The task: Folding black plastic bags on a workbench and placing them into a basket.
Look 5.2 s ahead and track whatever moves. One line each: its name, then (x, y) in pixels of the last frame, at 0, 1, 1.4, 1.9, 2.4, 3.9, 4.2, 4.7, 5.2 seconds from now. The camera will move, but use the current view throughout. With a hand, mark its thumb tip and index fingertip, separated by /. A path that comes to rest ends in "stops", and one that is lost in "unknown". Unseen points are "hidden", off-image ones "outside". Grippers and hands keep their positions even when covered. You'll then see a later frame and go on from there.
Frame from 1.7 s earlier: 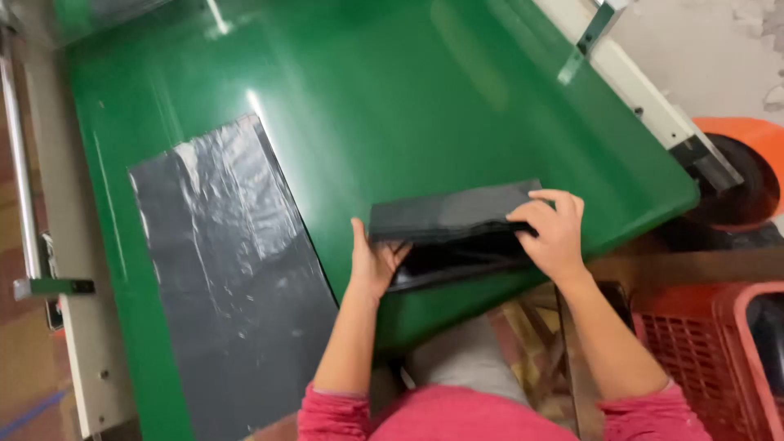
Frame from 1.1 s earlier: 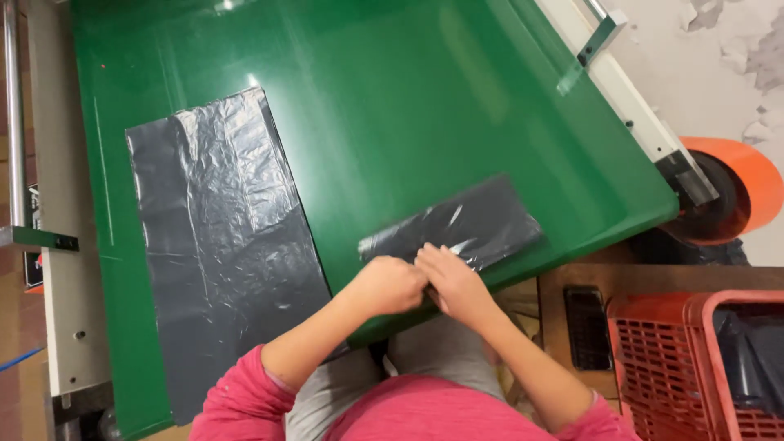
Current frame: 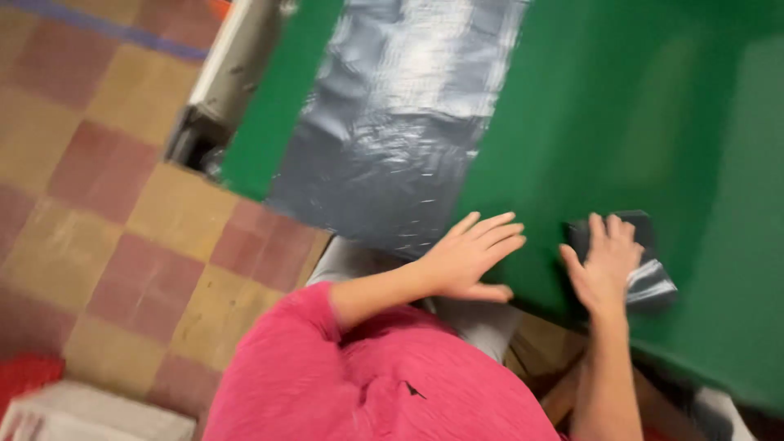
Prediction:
black plastic bag: (622, 260) (604, 227) (604, 227) (604, 227) (604, 227) hidden hidden hidden hidden
black plastic bag: (398, 110) (419, 126) (429, 104) (410, 112) (397, 158) (616, 261) (586, 236) outside outside
left hand: (503, 293)/(517, 237) (362, 65)/(360, 57) (395, 28)/outside (327, 41)/(356, 66) (338, 200)/(330, 192) (625, 240)/(627, 207) (623, 233)/(630, 218) (638, 384)/(688, 388) (528, 325)/(543, 312)
right hand: (559, 251)/(593, 216) (521, 98)/(524, 89) (478, 47)/(486, 31) (466, 154)/(465, 145) (366, 213)/(363, 176) (638, 283)/(697, 294) (642, 272)/(747, 285) outside outside

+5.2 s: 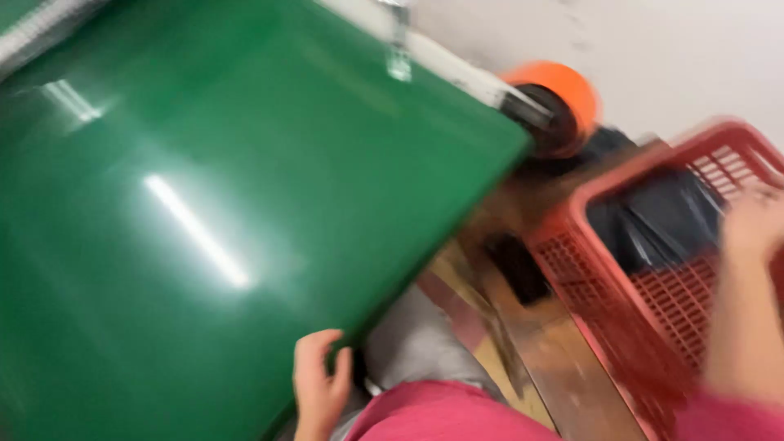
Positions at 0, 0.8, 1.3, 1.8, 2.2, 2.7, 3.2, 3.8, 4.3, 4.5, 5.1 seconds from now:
black plastic bag: hidden (94, 111) (94, 111) (283, 208) (269, 259) (317, 233) (295, 256) (304, 271) (317, 290) (355, 269) (362, 252)
left hand: (344, 350)/(336, 334) (306, 404)/(299, 392) (325, 372)/(314, 342) (349, 314)/(347, 297) (255, 322)/(249, 316) (242, 205)/(232, 209) (201, 275)/(259, 247) (309, 282)/(273, 251) (322, 353)/(322, 350) (301, 252)/(325, 276) (310, 291)/(299, 280)
right hand: (737, 187)/(734, 183) (417, 277)/(417, 266) (412, 292)/(405, 283) (446, 268)/(461, 240) (422, 224)/(419, 205) (333, 166)/(328, 143) (317, 199)/(312, 196) (276, 285)/(263, 249) (342, 352)/(315, 345) (381, 295)/(380, 290) (314, 290)/(305, 264)

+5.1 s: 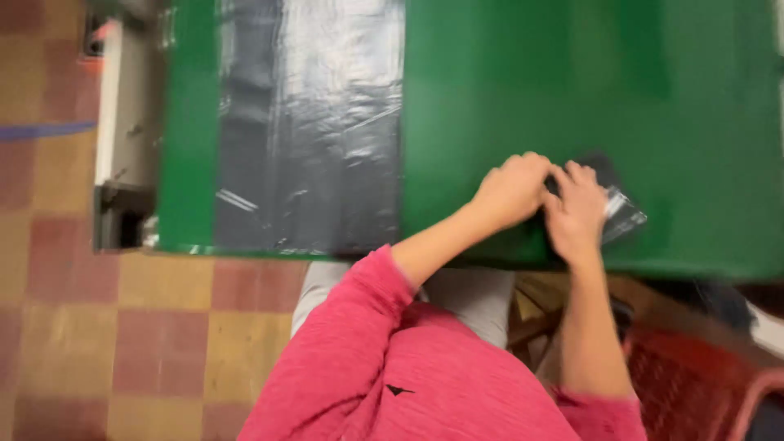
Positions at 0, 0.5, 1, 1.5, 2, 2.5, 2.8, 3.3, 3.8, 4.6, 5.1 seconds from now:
black plastic bag: (312, 123) (314, 112) (384, 146) (392, 101) (374, 119) (373, 139) (407, 172) (433, 159) (613, 193) (649, 217) (733, 396)
left hand: (546, 193)/(542, 175) (305, 252)/(298, 208) (299, 244)/(301, 228) (316, 7)/(309, 2) (260, 61)/(313, 70) (304, 193)/(303, 171) (384, 207)/(378, 200) (418, 147)/(395, 119) (617, 164)/(614, 128) (693, 220)/(743, 210) (615, 280)/(650, 264)
right hand: (542, 194)/(553, 167) (369, 250)/(351, 205) (489, 222)/(487, 208) (430, 26)/outside (435, 101)/(437, 94) (381, 195)/(363, 160) (385, 241)/(367, 220) (450, 184)/(439, 174) (643, 215)/(705, 209) (707, 238)/(746, 213) (712, 408)/(716, 408)

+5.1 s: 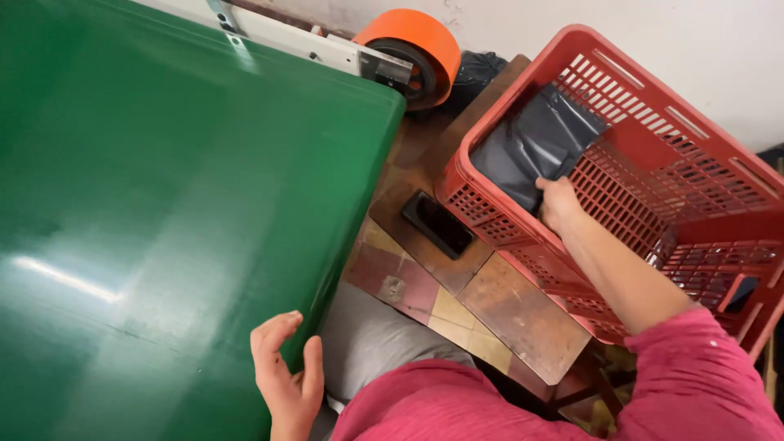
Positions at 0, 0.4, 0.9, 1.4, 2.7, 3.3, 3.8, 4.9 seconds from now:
black plastic bag: hidden hidden outside outside (130, 281) (173, 235) (175, 291) (261, 268)
left hand: (313, 337)/(293, 321) (288, 394)/(269, 385) (277, 418)/(254, 412) (295, 420)/(267, 413) (123, 269)/(119, 266) (177, 237)/(160, 236) (169, 332)/(171, 319) (248, 256)/(237, 269)
right hand: (537, 178)/(541, 169) (551, 156)/(577, 140) (302, 317)/(287, 298) (361, 262)/(351, 250) (237, 146)/(227, 117) (217, 159)/(206, 152) (295, 231)/(283, 229) (307, 252)/(309, 239)

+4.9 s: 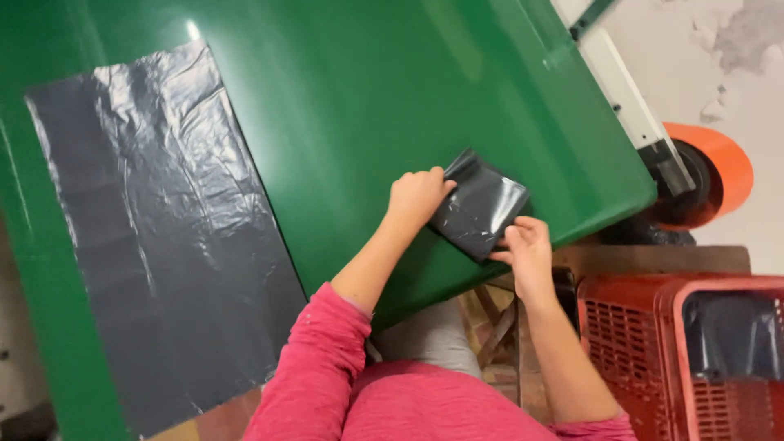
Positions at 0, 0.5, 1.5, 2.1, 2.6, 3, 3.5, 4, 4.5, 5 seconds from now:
black plastic bag: (165, 239) (165, 239) (263, 221) (260, 211) (265, 254) (287, 267) (299, 235) (500, 174) (470, 184) (610, 224)
left hand: (455, 183)/(434, 182) (356, 331)/(319, 279) (125, 227)/(117, 218) (120, 216)/(184, 204) (198, 333)/(147, 304) (259, 324)/(260, 318) (253, 242)/(227, 241) (470, 162)/(456, 148) (468, 173)/(446, 155) (600, 270)/(642, 263)
right hand: (512, 228)/(514, 218) (406, 262)/(419, 207) (283, 159)/(281, 148) (248, 159)/(243, 147) (309, 279)/(294, 274) (283, 342)/(262, 334) (313, 249)/(306, 249) (511, 191)/(560, 170) (501, 195)/(538, 166) (686, 265)/(725, 247)

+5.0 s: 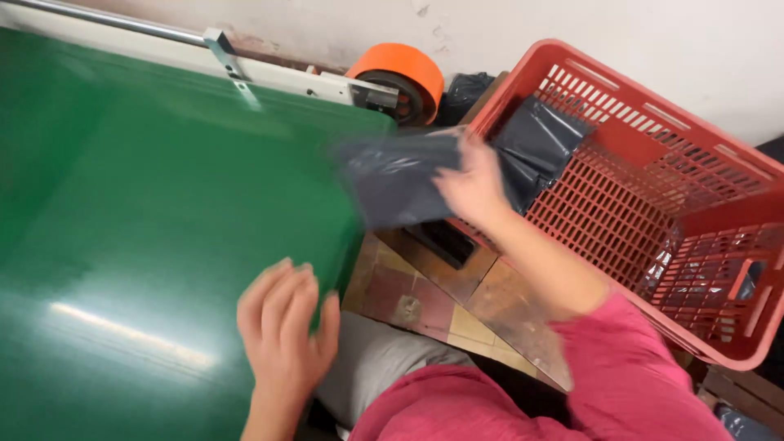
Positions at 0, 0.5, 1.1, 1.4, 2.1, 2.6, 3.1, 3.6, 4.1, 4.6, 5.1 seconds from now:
black plastic bag: (402, 178) (533, 155) (569, 121) stops
black plastic bag: hidden hidden hidden outside outside outside (229, 320) (275, 248) (256, 261) (256, 301) (259, 301)
left hand: (328, 289)/(312, 281) (313, 348)/(297, 330) (306, 411)/(283, 407) outside (316, 430)/(288, 422) (320, 362)/(274, 339) (309, 396)/(297, 373) (174, 287)/(166, 289) (163, 318)/(202, 285) (227, 380)/(185, 383) (255, 322)/(272, 331)
right hand: (439, 175)/(440, 143) (534, 192)/(541, 203) (515, 163)/(504, 151) (494, 152)/(501, 167) (372, 264)/(365, 250) (379, 266)/(369, 265) (391, 231)/(381, 194) (241, 180)/(231, 160) (216, 211)/(200, 207) (305, 271)/(295, 276) (311, 342)/(288, 341)

